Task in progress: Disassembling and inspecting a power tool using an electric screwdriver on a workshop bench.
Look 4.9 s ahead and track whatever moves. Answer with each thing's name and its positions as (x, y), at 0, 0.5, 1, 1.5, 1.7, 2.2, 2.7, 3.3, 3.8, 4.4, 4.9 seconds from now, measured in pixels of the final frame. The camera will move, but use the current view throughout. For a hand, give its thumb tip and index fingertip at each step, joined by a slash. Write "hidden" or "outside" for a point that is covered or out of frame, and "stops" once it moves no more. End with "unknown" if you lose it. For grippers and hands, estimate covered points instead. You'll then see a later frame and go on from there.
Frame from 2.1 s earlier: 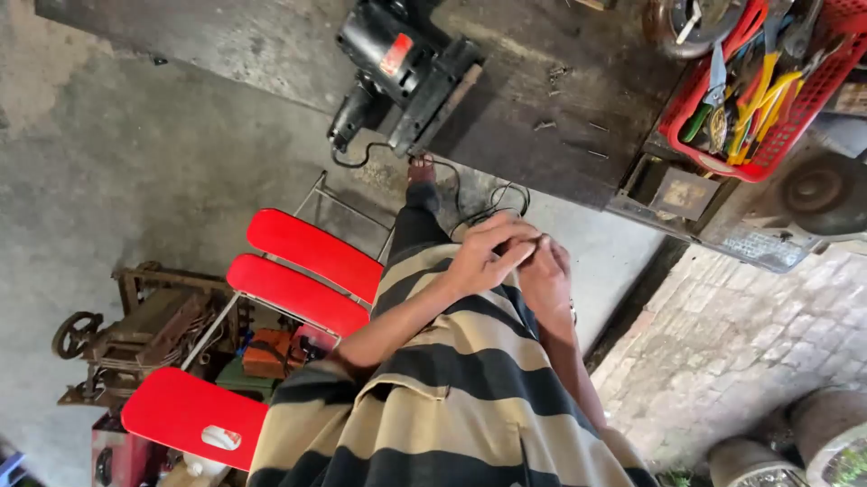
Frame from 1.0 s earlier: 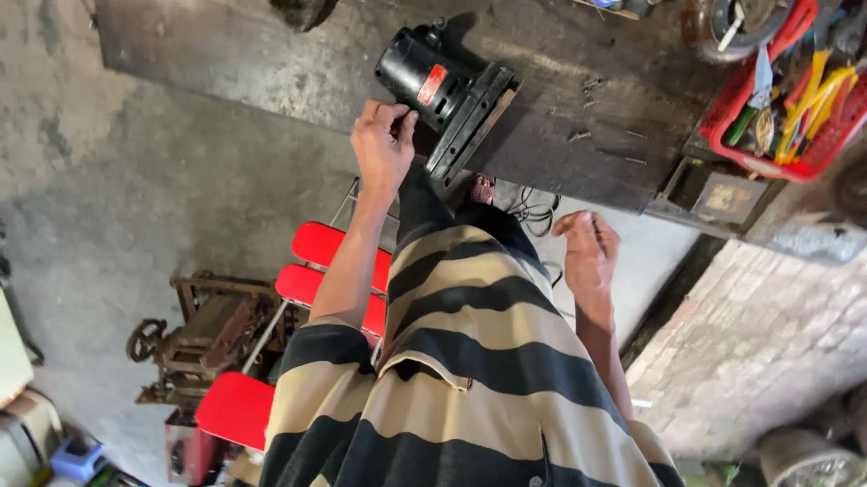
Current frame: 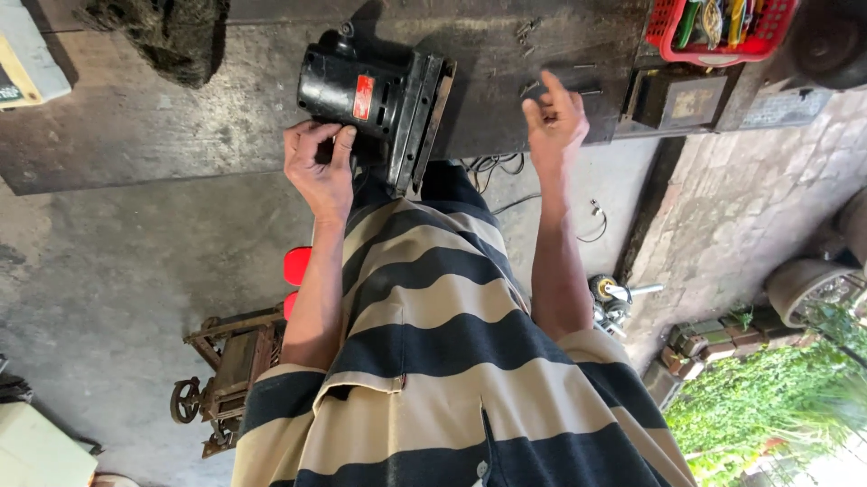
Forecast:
black electric sander with red label: (375, 106) (375, 106) (378, 104) (358, 104) (361, 102) (365, 102) (380, 100) (407, 88) stops
left hand: (351, 128)/(341, 126) (329, 135)/(312, 121) (362, 138)/(353, 129) (345, 98)/(347, 108) (342, 97)/(345, 91) (347, 97)/(348, 94) (364, 96)/(349, 86) (376, 93)/(354, 132) (372, 97)/(376, 114) stops
right hand: (528, 100)/(546, 75) (518, 94)/(527, 80) (465, 117)/(477, 110) (400, 77)/(404, 76) (393, 78)/(398, 74) (394, 102)/(401, 73) (548, 73)/(557, 58) (520, 68)/(529, 49) (533, 90)/(532, 77) (426, 113)/(423, 112) (446, 112)/(464, 81)

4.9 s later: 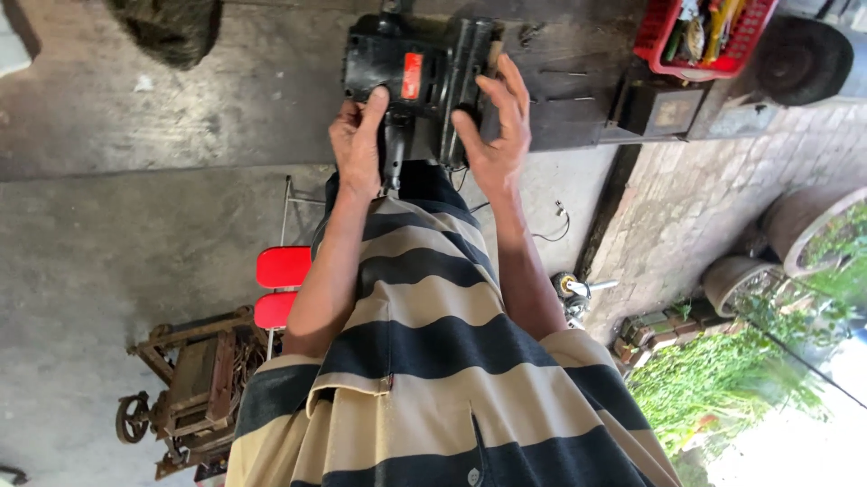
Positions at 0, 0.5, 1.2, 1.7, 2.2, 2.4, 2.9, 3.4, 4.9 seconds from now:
left hand: (379, 93)/(377, 110) (380, 93)/(361, 126) (369, 121)/(373, 134) (340, 144)/(345, 148) (383, 180)/(385, 173) (417, 185)/(417, 181) (436, 185)/(436, 172) (415, 161)/(418, 145) (371, 173)/(364, 155)
right hand: (459, 111)/(479, 81) (537, 50)/(553, 25) (519, 35)/(538, 43) (546, 32)/(551, 45) (557, 59)/(556, 47) (522, 54)/(533, 46) (543, 60)/(544, 60) (427, 165)/(430, 162) (392, 178)/(405, 172)

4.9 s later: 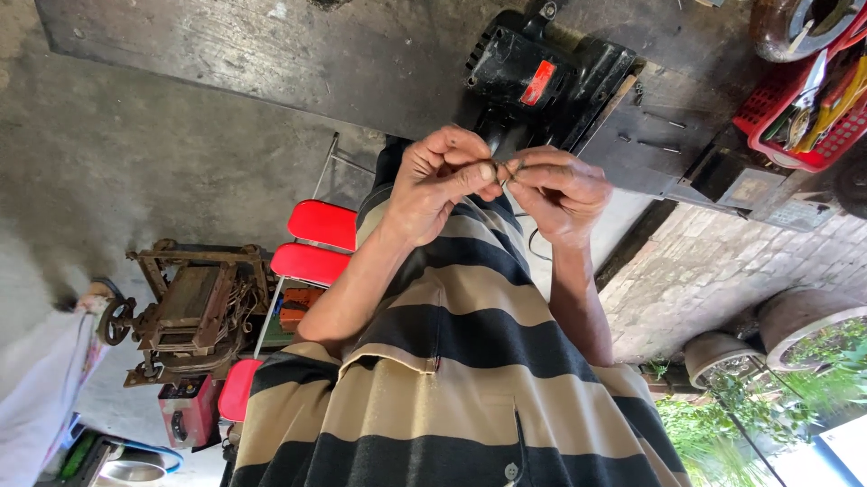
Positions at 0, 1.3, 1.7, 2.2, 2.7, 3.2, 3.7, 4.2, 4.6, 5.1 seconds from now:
left hand: (489, 173)/(487, 154) (477, 93)/(472, 83) (480, 92)/(479, 100) (474, 84)/(470, 86) (469, 93)/(468, 90) (471, 81)/(469, 89) (471, 84)/(467, 93) (444, 98)/(448, 88) (476, 83)/(464, 108) (473, 86)/(477, 96)
right hand: (502, 183)/(518, 181) (512, 42)/(507, 30) (513, 43)/(506, 37) (504, 38)/(506, 29) (521, 37)/(519, 34) (506, 35)/(505, 50) (507, 27)/(496, 38) (527, 34)/(523, 25) stops

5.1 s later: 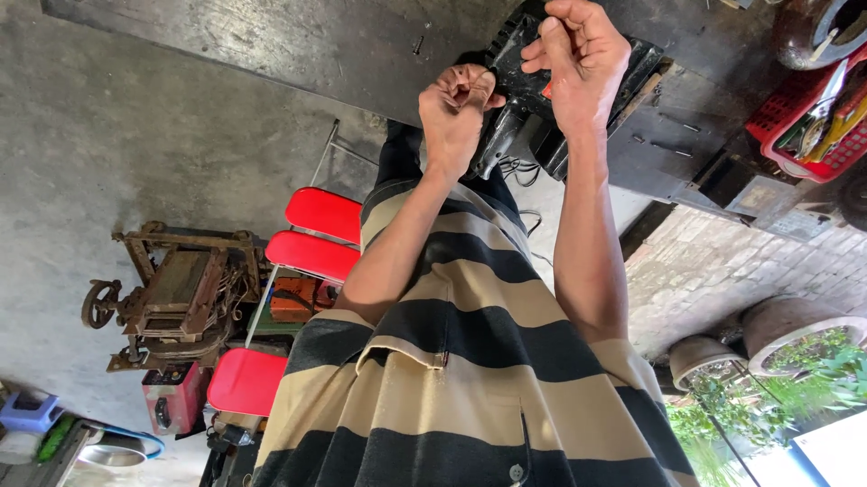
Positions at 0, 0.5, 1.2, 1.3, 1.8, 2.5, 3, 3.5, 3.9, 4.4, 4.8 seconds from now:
small dark screw: (417, 45) (417, 45) (417, 45) (417, 45) hidden hidden hidden (575, 26) hidden hidden hidden
left hand: (488, 76)/(493, 87) (492, 69)/(496, 76) (410, 70)/(404, 65) (402, 63)/(391, 43) (414, 45)/(411, 52) (427, 38)/(430, 30) (417, 50)/(419, 35) (551, 27)/(556, 16) (532, 35)/(534, 20) (537, 43)/(529, 36) (520, 32)/(516, 15)
right hand: (550, 20)/(546, 12) (551, 18)/(546, 9) (552, 21)/(547, 6) (555, 22)/(550, 8) (588, 53)/(594, 37) (609, 207)/(608, 201) (591, 208)/(588, 201) (582, 209)/(578, 202) (578, 220)/(575, 213) (576, 217)/(570, 209) (572, 216)/(566, 209)

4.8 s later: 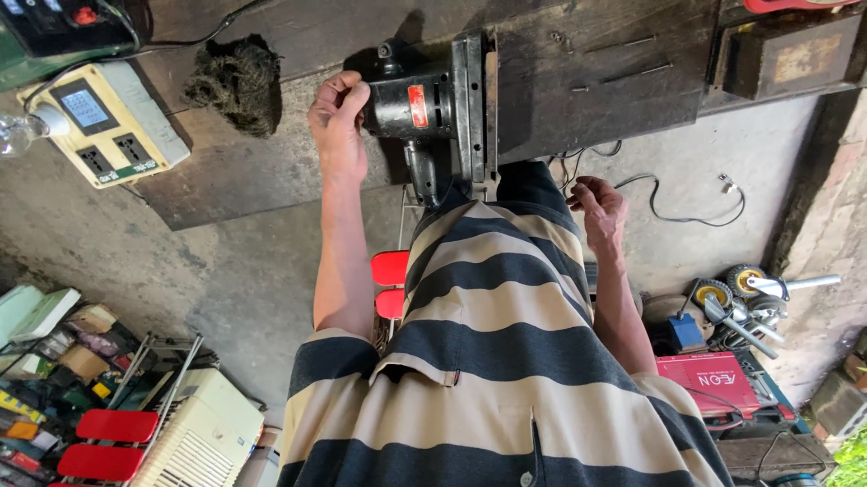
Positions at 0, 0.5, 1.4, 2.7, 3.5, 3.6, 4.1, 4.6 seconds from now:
black electric sander with red label: (429, 111) (429, 111) (435, 104) (450, 95) (438, 96) stops
left hand: (364, 87)/(357, 77) (357, 97)/(344, 92) (430, 201)/(429, 180) (439, 188)/(435, 177) (437, 198)/(435, 195) (435, 196)/(433, 200) (429, 191)/(430, 181) (432, 192)/(431, 179)
right hand: (578, 185)/(575, 178) (584, 177)/(581, 173) (584, 91)/(585, 85) (423, 182)/(435, 182) (422, 186)/(430, 184) (419, 184)/(428, 178) (421, 186)/(422, 181) (446, 187)/(457, 179)

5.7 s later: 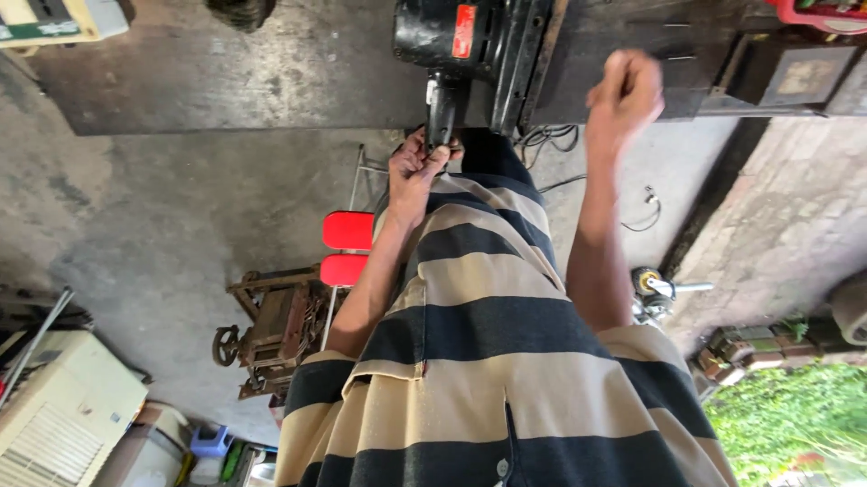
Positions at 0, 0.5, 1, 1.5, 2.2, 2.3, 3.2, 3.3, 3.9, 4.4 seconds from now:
black electric sander with red label: (474, 41) (474, 53) (469, 57) (484, 55) (483, 88) (481, 93) (462, 117) (463, 114) (447, 89) (438, 105)
left hand: (445, 148)/(442, 128) (451, 145)/(449, 142) (432, 144)/(429, 150) (452, 157)/(443, 117) (448, 154)/(445, 121) (442, 158)/(444, 122) (429, 176)/(435, 163) (435, 169)/(433, 163) (427, 170)/(405, 131) (421, 160)/(417, 147)
right hand: (621, 55)/(611, 72) (451, 154)/(454, 154) (427, 154)/(437, 153) (443, 144)/(449, 143) (433, 146)/(440, 148) (430, 145)/(441, 152) (428, 151)/(453, 143) (432, 147)/(459, 138) (450, 154)/(454, 132) (427, 172)/(431, 137)

